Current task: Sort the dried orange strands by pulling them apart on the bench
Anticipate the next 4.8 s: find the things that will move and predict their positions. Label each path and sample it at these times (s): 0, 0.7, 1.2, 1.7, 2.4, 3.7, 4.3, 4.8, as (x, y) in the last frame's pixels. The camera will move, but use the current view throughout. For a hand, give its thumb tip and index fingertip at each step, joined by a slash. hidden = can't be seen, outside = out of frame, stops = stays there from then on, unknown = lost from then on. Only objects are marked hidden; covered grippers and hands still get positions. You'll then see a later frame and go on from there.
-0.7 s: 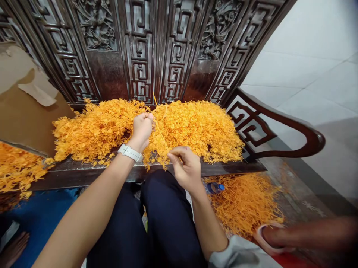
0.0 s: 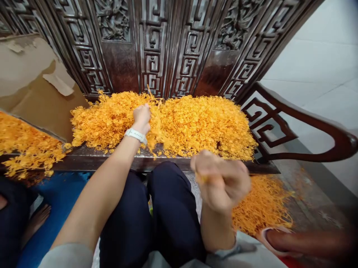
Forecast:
dried orange branching sprig: (152, 110) (177, 127) (160, 98) (174, 116) (159, 105) (165, 115) (164, 107) (170, 109)
left hand: (149, 107)/(149, 109) (179, 117)/(178, 121) (162, 99)/(160, 103) (173, 106)/(174, 111) (154, 101)/(156, 104) (164, 109)/(163, 111) (164, 105)/(160, 106) (172, 103)/(171, 105)
right hand: (199, 173)/(194, 175) (184, 125)/(183, 131) (188, 215)/(188, 210) (176, 139)/(179, 129) (187, 166)/(175, 160) (281, 152)/(268, 141) (177, 139)/(172, 143) (183, 132)/(183, 120)

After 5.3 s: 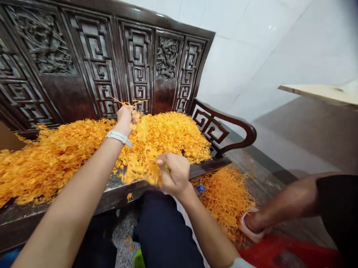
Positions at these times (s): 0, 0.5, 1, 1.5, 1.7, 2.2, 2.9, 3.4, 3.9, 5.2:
dried orange branching sprig: (106, 115) (95, 98) (131, 108) (103, 115) (112, 104) (106, 106) (154, 119) (195, 70) hidden hidden
right hand: (160, 160)/(159, 166) (152, 156)/(154, 160) (134, 123)/(133, 133) (138, 154)/(142, 167) (146, 132)/(149, 133) (101, 190)/(109, 195) (143, 141)/(142, 144) (130, 184)/(132, 190) unknown

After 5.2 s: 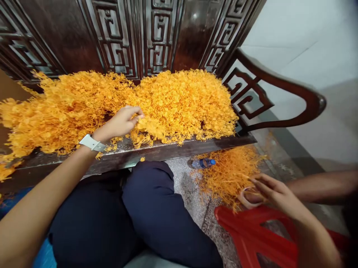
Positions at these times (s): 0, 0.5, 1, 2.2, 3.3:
dried orange flowering sprig: (147, 130) (139, 21) hidden (108, 55) (146, 86)
left hand: (139, 119)/(142, 120) (137, 49)/(130, 53) unknown

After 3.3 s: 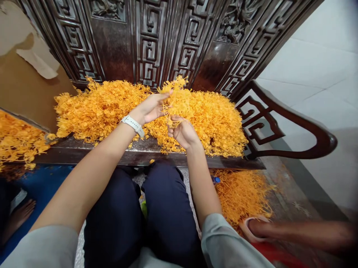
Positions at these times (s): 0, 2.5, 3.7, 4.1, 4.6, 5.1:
dried orange flowering sprig: (173, 100) (164, 113) (154, 84) (173, 101) (184, 101) (187, 98)
left hand: (171, 96)/(170, 93) (157, 92)/(157, 99) (149, 80)/(147, 87) (170, 109)/(168, 105) (180, 113)/(172, 114) (179, 105)/(181, 103)
right hand: (172, 119)/(172, 119) (167, 138)/(168, 147) (197, 178)/(192, 182) (174, 102)/(180, 95) (188, 90)/(190, 99) (198, 70)/(189, 81)

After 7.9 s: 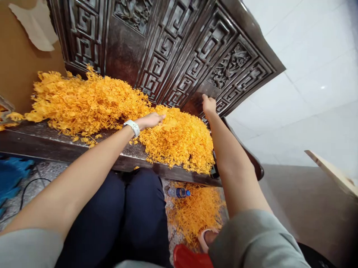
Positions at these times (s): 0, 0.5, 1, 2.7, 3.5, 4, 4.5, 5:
dried orange flowering sprig: (168, 115) (168, 119) (174, 120) (177, 118) (181, 107) (165, 100) (162, 96) (159, 92)
left hand: (165, 118)/(160, 128) (165, 122)/(163, 129) (167, 127)/(169, 127) (172, 116)/(171, 124) (179, 107)/(175, 120) (161, 104)/(158, 117) unknown

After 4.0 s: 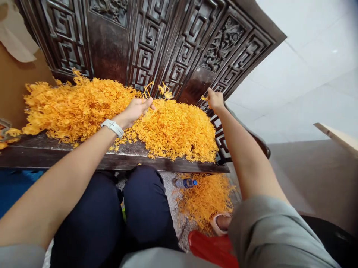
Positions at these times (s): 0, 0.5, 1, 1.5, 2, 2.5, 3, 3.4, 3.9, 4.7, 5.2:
dried orange flowering sprig: (157, 92) (153, 88) (150, 85) (135, 92) (146, 94) (160, 97) (147, 102) (161, 98) (182, 107) (178, 106) (147, 90)
right hand: (213, 84)/(207, 100) (189, 84)/(170, 103) (166, 111)/(166, 120) (156, 121)/(160, 113) (156, 131)/(154, 136) (173, 109)/(166, 120) (158, 149)/(156, 151) (176, 117)/(173, 121) (193, 119)/(191, 123) (191, 120)/(187, 124) unknown

